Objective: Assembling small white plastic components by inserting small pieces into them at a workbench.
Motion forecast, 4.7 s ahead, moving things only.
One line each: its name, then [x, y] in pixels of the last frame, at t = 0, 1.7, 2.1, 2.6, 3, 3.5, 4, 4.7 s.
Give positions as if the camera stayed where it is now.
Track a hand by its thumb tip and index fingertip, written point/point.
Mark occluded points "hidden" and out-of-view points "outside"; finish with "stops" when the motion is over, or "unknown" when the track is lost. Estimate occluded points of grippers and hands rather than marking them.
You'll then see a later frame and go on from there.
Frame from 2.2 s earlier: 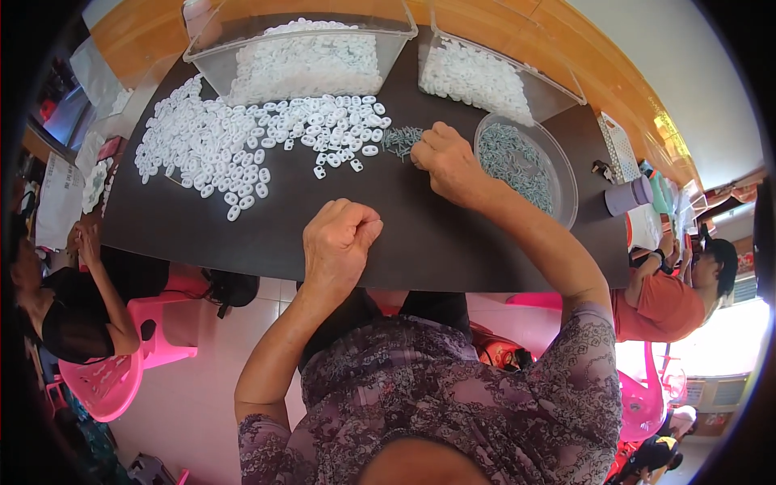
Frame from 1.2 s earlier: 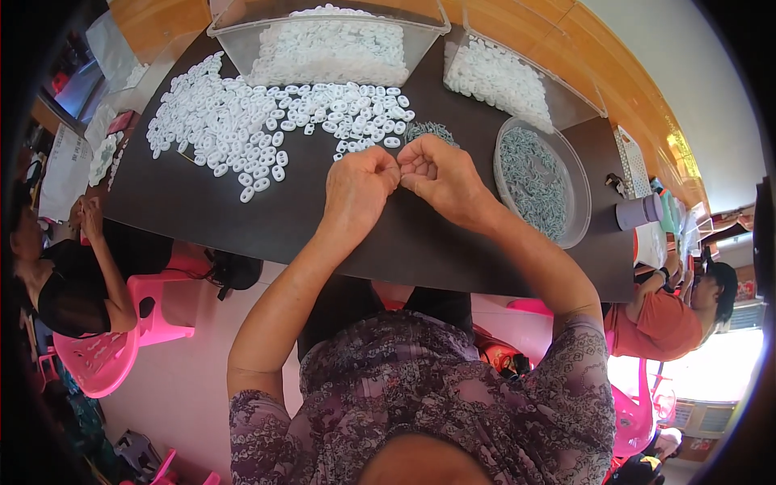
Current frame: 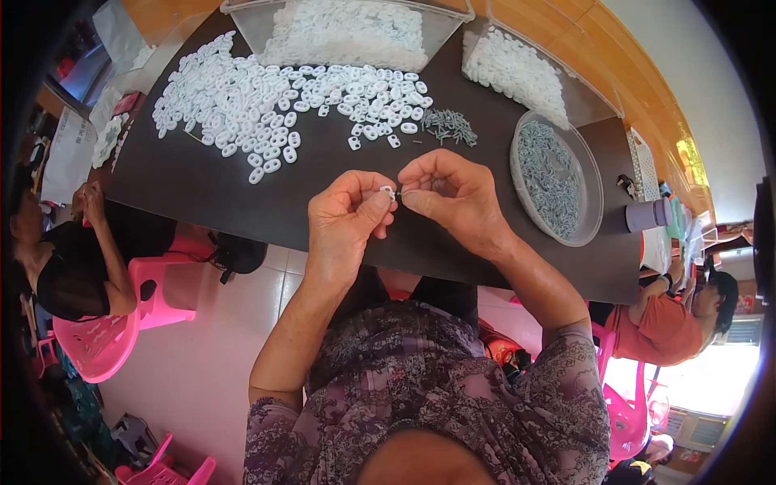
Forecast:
small white plastic insert: [387, 193] [362, 195] [360, 196] [355, 194] [342, 197] [340, 195] [351, 204] [370, 212]
white oval plastic shell: [370, 133] [373, 131] [370, 134] [384, 165] [377, 187] [375, 202] [381, 207] [391, 193]
small metal spring: [398, 193] [380, 193] [379, 193] [372, 189] [357, 187] [354, 183] [366, 193] [381, 201]
left hand: [386, 191]/[390, 184] [367, 194]/[370, 189] [367, 195]/[369, 189] [362, 194]/[365, 179] [349, 194]/[352, 180] [350, 192]/[349, 177] [358, 201]/[360, 190] [377, 212]/[375, 197]
right hand: [408, 195]/[406, 180] [376, 137]/[380, 130] [377, 144]/[376, 136] [395, 163]/[387, 155] [389, 186]/[380, 179] [386, 197]/[381, 190] [386, 204]/[378, 196] [400, 187]/[390, 179]

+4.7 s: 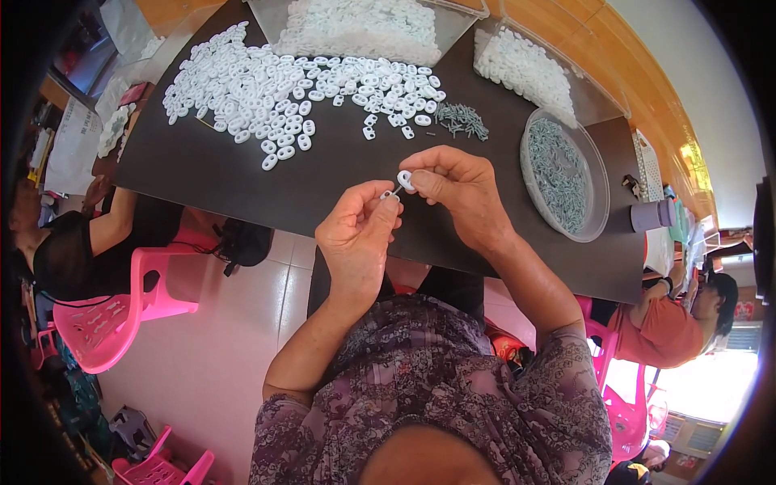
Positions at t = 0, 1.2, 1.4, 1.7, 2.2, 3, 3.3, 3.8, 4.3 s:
small white plastic insert: [388, 196] [386, 196] [388, 197] [391, 196] [392, 195] [401, 201] [400, 202] [399, 208] [395, 213]
white oval plastic shell: [406, 181] [395, 186] [393, 188] [394, 189] [395, 188] [404, 192] [403, 193] [399, 198] [397, 204]
left hand: [392, 199]/[390, 185] [393, 200]/[386, 176] [393, 200]/[386, 177] [394, 199]/[388, 174] [390, 195]/[388, 172] [392, 200]/[390, 176] [392, 202]/[393, 178] [385, 204]/[389, 187] [377, 209]/[384, 196]
right hand: [415, 175]/[405, 168] [407, 184]/[399, 180] [406, 188]/[398, 182] [409, 189]/[403, 183] [406, 202]/[401, 183] [411, 207]/[411, 182] [409, 210]/[410, 181] [404, 212]/[407, 185] [392, 219]/[402, 188]

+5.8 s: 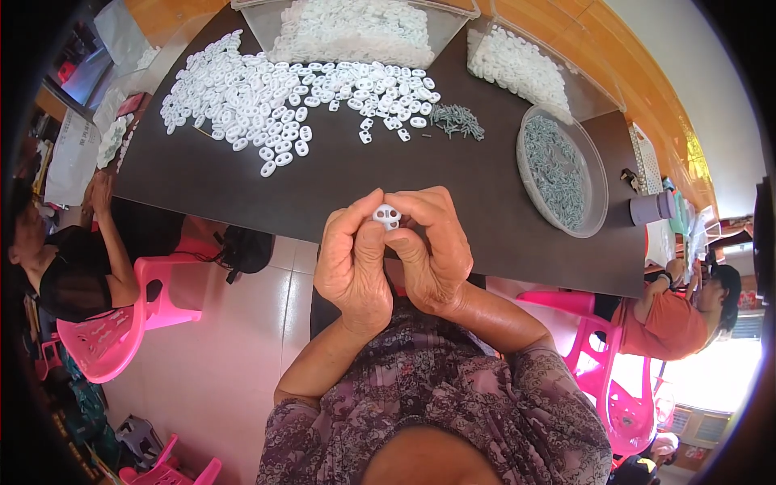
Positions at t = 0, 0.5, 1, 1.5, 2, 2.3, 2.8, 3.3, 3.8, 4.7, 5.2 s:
small white plastic insert: [388, 223] [391, 232] [394, 228] [499, 106] hidden hidden hidden hidden hidden hidden hidden
white oval plastic shell: [387, 215] [391, 228] [394, 225] [499, 105] hidden hidden hidden hidden hidden hidden hidden
small white plastic insert: [365, 136] [365, 136] [365, 136] [365, 136] hidden hidden hidden [383, 170] [388, 195] [386, 208] [383, 206]
small metal spring: hidden hidden hidden hidden hidden hidden hidden [406, 165] [397, 197] [395, 207] [391, 203]
left hand: [373, 224]/[374, 198] [377, 237]/[381, 214] [385, 233]/[388, 214] [367, 182]/[368, 163] [359, 140]/[366, 132] [357, 148]/[364, 146] [360, 151]/[363, 141] [388, 178]/[385, 166] [389, 197]/[390, 191] [390, 210]/[388, 206] [385, 209]/[386, 205]
right hand: [382, 233]/[396, 198] [382, 239]/[399, 214] [387, 232]/[402, 213] [509, 110]/[512, 101] [555, 37]/[556, 35] [503, 82]/[502, 74] [428, 135]/[434, 133] [416, 168]/[420, 164] [411, 201]/[405, 194] [400, 211]/[399, 200] [397, 204]/[397, 195]

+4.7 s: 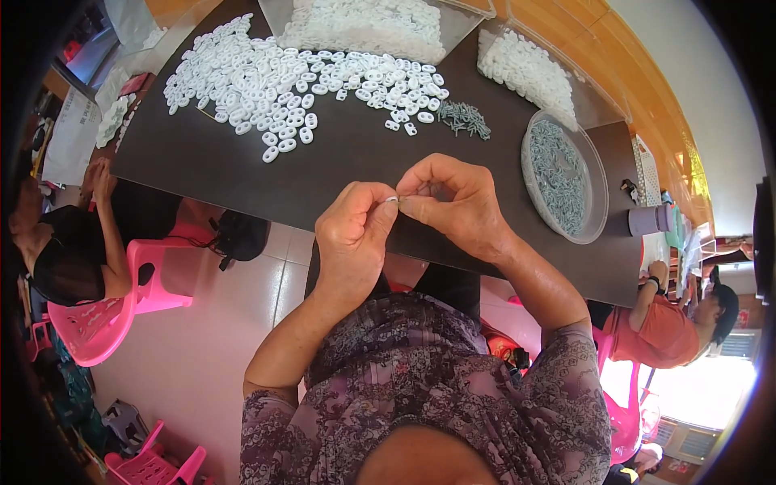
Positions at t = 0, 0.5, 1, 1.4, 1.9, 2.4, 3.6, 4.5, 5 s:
small white plastic insert: [390, 200] [388, 198] [393, 191] [387, 180] [386, 179] [381, 174] [388, 187] stops
small metal spring: [399, 200] [394, 196] [400, 190] [397, 178] [397, 179] [391, 172] [396, 182] [392, 185] hidden
white oval plastic shell: [426, 118] [426, 118] [426, 118] [426, 118] [424, 125] [408, 173] [406, 173] [397, 176] [395, 179]
left hand: [393, 204]/[391, 200] [388, 202]/[390, 198] [392, 195]/[395, 192] [385, 181]/[389, 176] [383, 180]/[387, 176] [379, 174]/[383, 170] [388, 190]/[387, 177] stops
right hand: [403, 205]/[403, 193] [401, 197]/[402, 189] [405, 193]/[405, 184] [441, 120]/[438, 116] [430, 128]/[432, 122] [418, 162]/[412, 165] [415, 173]/[405, 163] [407, 175]/[400, 168] [407, 180]/[404, 171]

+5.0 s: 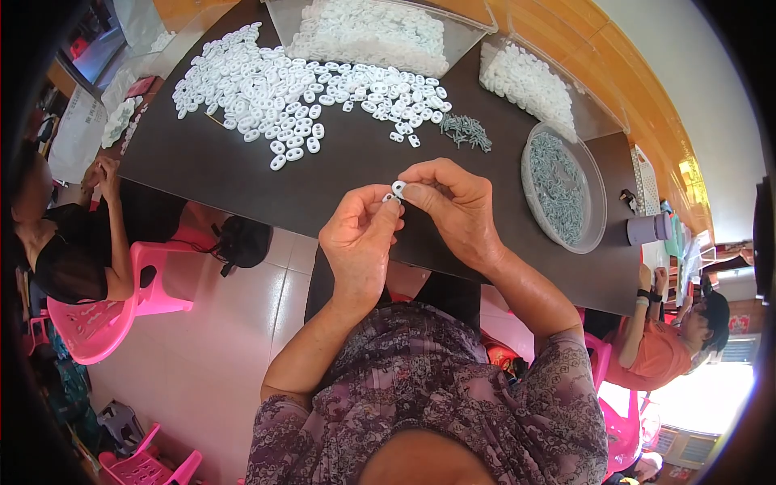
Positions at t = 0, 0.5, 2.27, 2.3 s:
right hand: [410, 190]/[407, 182] [413, 192]/[409, 185] [413, 211]/[405, 180] [413, 212]/[406, 181]

